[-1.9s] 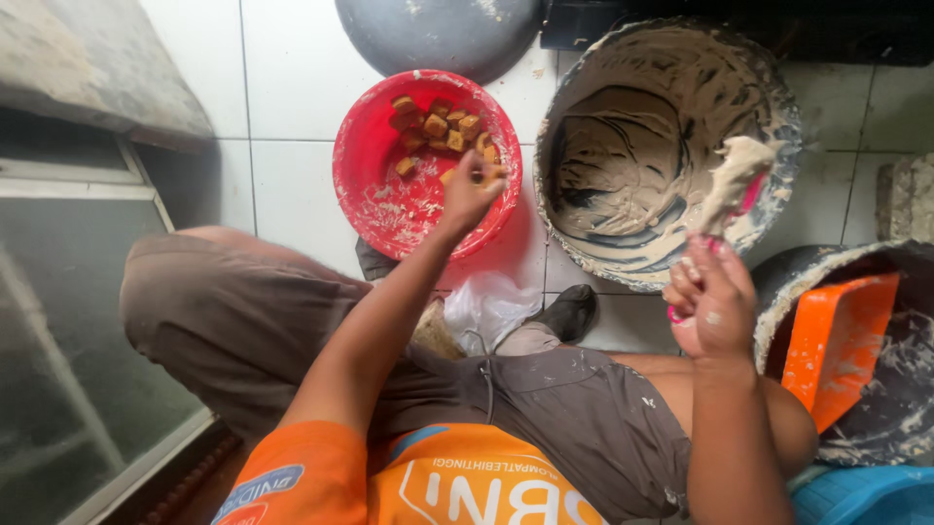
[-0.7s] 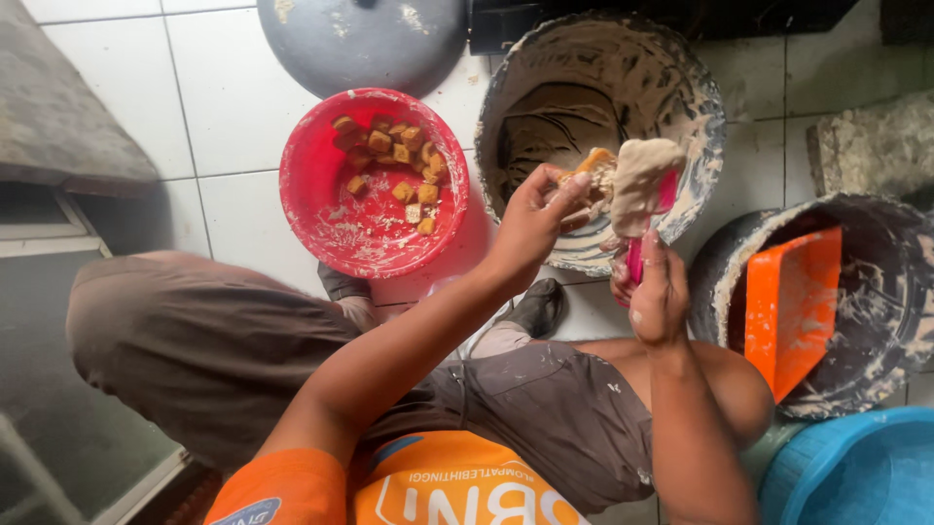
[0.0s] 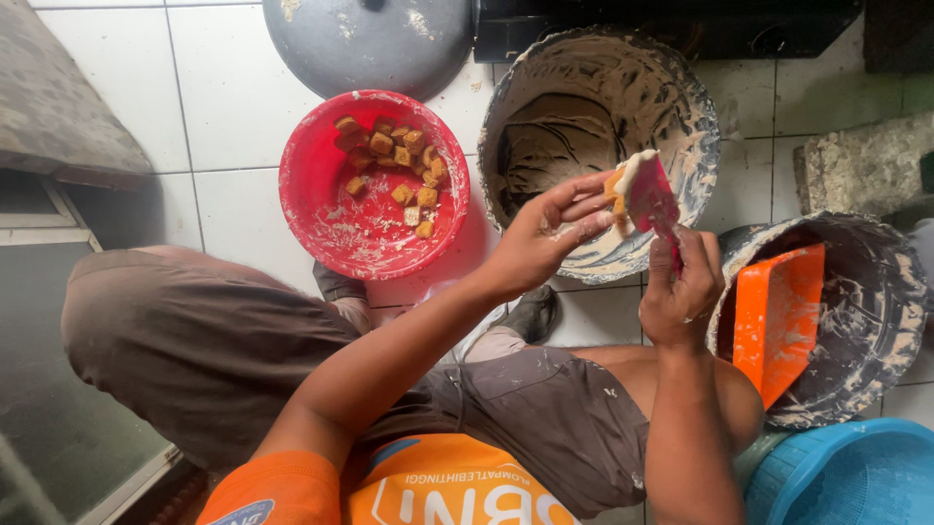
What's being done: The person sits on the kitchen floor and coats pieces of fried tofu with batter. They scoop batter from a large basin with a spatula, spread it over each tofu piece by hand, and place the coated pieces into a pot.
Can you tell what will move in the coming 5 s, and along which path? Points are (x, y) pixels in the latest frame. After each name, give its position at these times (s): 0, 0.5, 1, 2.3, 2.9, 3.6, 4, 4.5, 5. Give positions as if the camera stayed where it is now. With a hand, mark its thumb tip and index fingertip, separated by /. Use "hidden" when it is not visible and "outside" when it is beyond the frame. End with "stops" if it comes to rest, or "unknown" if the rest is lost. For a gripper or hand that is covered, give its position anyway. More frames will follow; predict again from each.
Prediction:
pink spatula: (658, 213) (667, 205) (680, 193) (610, 137) (544, 146) (521, 74) (607, 33) (737, 172) (757, 184)
fried tofu piece: (622, 198) (590, 157) (622, 167) hidden hidden hidden hidden hidden hidden
fried tofu piece: hidden hidden hidden hidden hidden hidden hidden (447, 187) (677, 212)
left hand: (601, 221)/(612, 177) (590, 185)/(590, 147) (604, 195)/(604, 159) (383, 224)/(409, 199) (342, 93)/(336, 72) (372, 114)/(354, 85) (373, 174)/(366, 150) (446, 185)/(441, 175) (687, 210)/(676, 200)
right hand: (658, 238)/(664, 230) (670, 237)/(686, 231) (686, 233)/(672, 227) (615, 161)/(596, 169) (547, 158)/(546, 164) (518, 75)/(514, 68) (606, 53)/(599, 60) (723, 196)/(717, 213) (703, 220)/(710, 218)

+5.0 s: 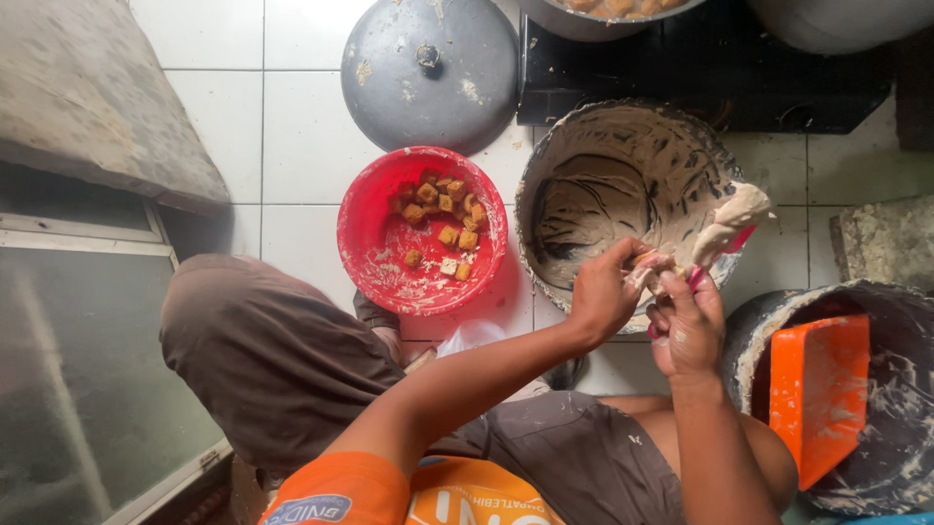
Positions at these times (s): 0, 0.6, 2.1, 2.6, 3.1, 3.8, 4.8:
pink spatula: (715, 245) (710, 246) (672, 252) (670, 247) (724, 240) (707, 213) (613, 232)
fried tofu piece: (647, 265) (651, 279) (601, 202) (649, 209) (605, 58) hidden hidden
left hand: (654, 264)/(646, 255) (633, 259)/(643, 262) (606, 228)/(582, 147) (637, 231)/(635, 152) (592, 76)/(553, 65) (400, 224)/(405, 212) (453, 175)/(448, 163)
right hand: (669, 274)/(676, 273) (671, 281)/(673, 276) (682, 281)/(692, 274) (686, 278)/(673, 279) (732, 269)/(695, 273) (715, 237)/(685, 237) (608, 238)/(617, 247)

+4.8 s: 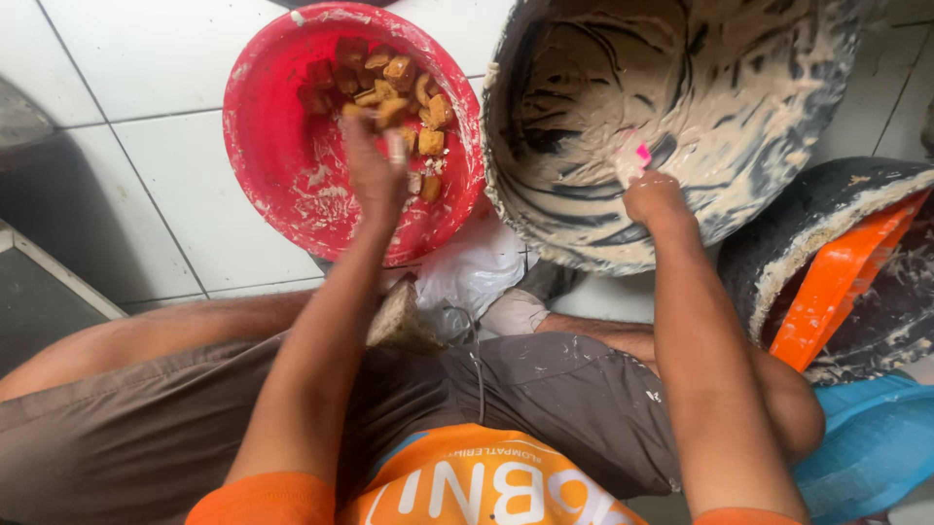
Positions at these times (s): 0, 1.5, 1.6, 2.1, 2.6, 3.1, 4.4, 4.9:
pink spatula: (635, 163) (774, 377) (797, 402) (815, 418) (824, 460) (777, 421) (786, 487) (834, 414)
fried tofu piece: (359, 115) (683, 355) (700, 379) (715, 407) (707, 446) (733, 432) outside (625, 231)
left hand: (392, 128)/(379, 111) (662, 331)/(672, 322) (685, 367)/(688, 354) (709, 412)/(703, 375) (699, 441)/(722, 423) (738, 457)/(738, 407) outside (637, 255)/(634, 202)
right hand: (627, 177)/(638, 183) (697, 405)/(710, 378) (715, 421)/(721, 399) (751, 437)/(742, 426) (763, 481)/(748, 457) (763, 452)/(705, 434) outside/(756, 484) (817, 447)/(756, 424)

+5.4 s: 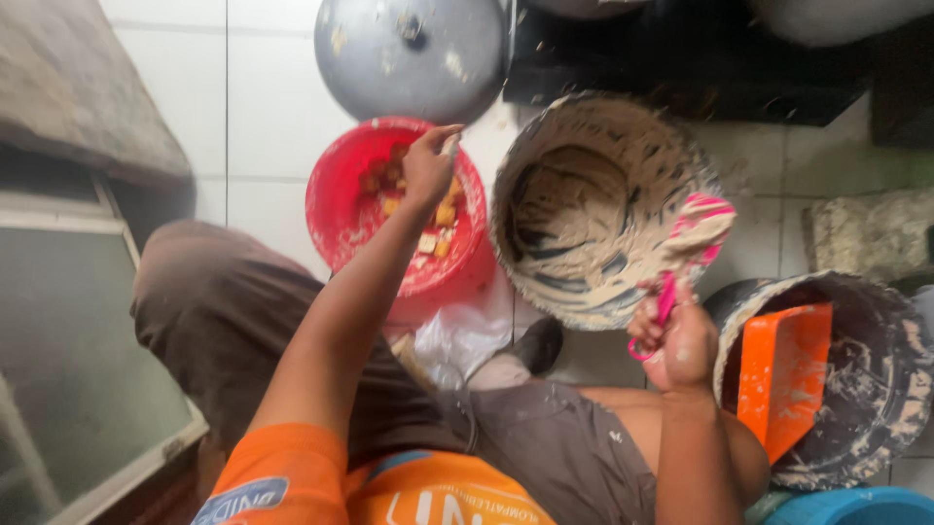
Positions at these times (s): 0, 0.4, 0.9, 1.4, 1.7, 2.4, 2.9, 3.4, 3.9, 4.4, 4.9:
pink spatula: (684, 255) (616, 237) (545, 239) (512, 208) (514, 210) (618, 241) (608, 242) (688, 279) (666, 273) (621, 264) (639, 274)
large black batter basin: (607, 210) (607, 210) (614, 209) (619, 200) (622, 194) (618, 204) stops
fried tofu piece: (390, 206) (390, 206) (390, 206) (390, 206) (390, 206) (396, 208) (519, 229) (620, 309) (597, 287) (602, 254) (578, 234)
left hand: (455, 135)/(459, 125) (431, 220)/(422, 214) (496, 237)/(488, 220) (499, 228)/(499, 219) (506, 235)/(502, 221) (387, 205)/(393, 168) (506, 213)/(510, 204) (601, 311)/(608, 296) (592, 277)/(599, 279) (593, 279)/(604, 234) (583, 249)/(582, 221)
right hand: (690, 279)/(649, 282) (624, 275)/(622, 269) (560, 255)/(562, 255) (515, 215)/(505, 217) (518, 224)/(513, 233) (615, 263)/(602, 260) (572, 277)/(581, 270) (635, 304)/(638, 302) (623, 295)/(621, 295) (624, 294)/(608, 293) (642, 300)/(653, 297)

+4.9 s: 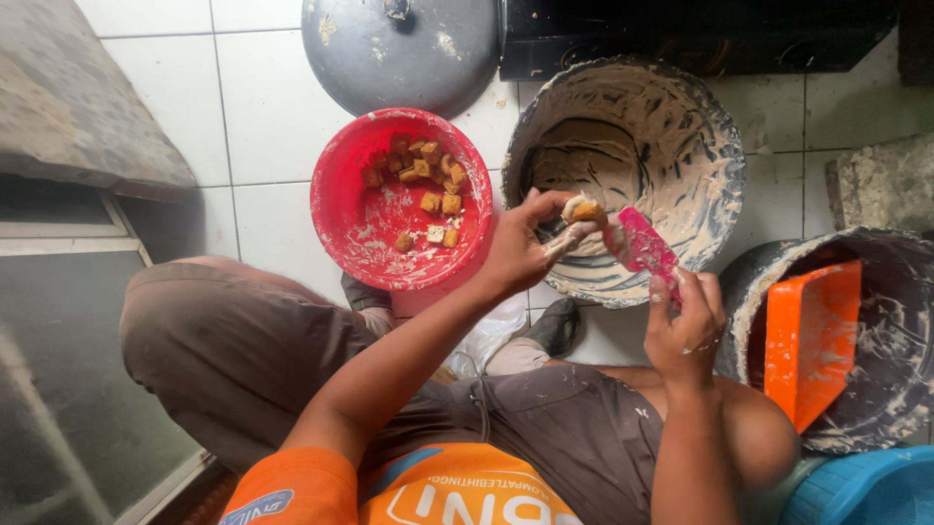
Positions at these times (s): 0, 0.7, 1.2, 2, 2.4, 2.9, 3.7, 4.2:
pink spatula: (651, 252) (682, 242) (702, 244) (596, 207) (559, 223) (575, 212) (620, 182) (675, 228)
fried tofu piece: (585, 211) (574, 94) hidden hidden hidden hidden hidden hidden
fried tofu piece: hidden hidden hidden (376, 160) (499, 164) (512, 157) (585, 211) (618, 257)
left hand: (591, 232)/(587, 203) (575, 109)/(579, 100) (446, 184)/(451, 159) (379, 162)/(366, 148) (497, 172)/(493, 160) (511, 166)/(504, 148) (586, 216)/(579, 198) (609, 263)/(619, 258)
right hand: (655, 278)/(666, 274) (686, 270)/(654, 275) (710, 265)/(667, 272) (612, 225)/(612, 217) (577, 233)/(576, 231) (522, 140)/(511, 135) (592, 230)/(599, 208) (639, 262)/(640, 254)

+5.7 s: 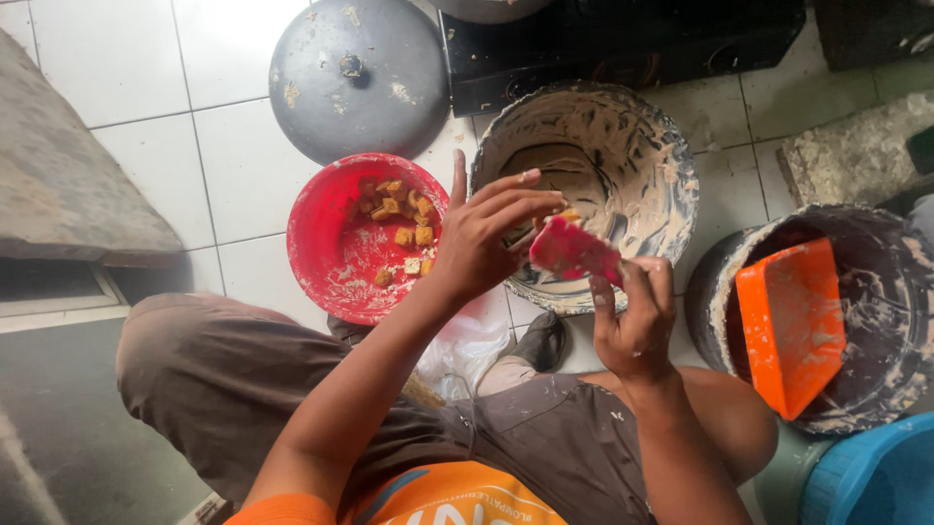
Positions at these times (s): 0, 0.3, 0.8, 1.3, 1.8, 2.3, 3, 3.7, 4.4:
pink spatula: (587, 255) (623, 227) (635, 214) (580, 216) (518, 235) (511, 174) (537, 185) (572, 201) (579, 194)
large black batter basin: (584, 197) (584, 197) (584, 197) (584, 197) (589, 183) (585, 167) (579, 141) (545, 163) (545, 163)
fried tofu piece: (563, 219) (532, 198) hidden hidden hidden hidden hidden hidden hidden
left hand: (546, 230)/(560, 203) (538, 223)/(534, 199) (477, 23)/outside (461, 225)/(447, 208) (471, 209)/(468, 178) (480, 218)/(473, 201) (469, 176)/(473, 171) (378, 268)/(371, 252) (388, 216)/(382, 198)
right hand: (598, 279)/(613, 268) (626, 252)/(601, 258) (636, 240)/(606, 243) (590, 239)/(589, 232) (522, 245)/(529, 245) (507, 177)/(502, 182) (479, 162)/(473, 160) (576, 225)/(564, 213) (579, 212)/(566, 215)

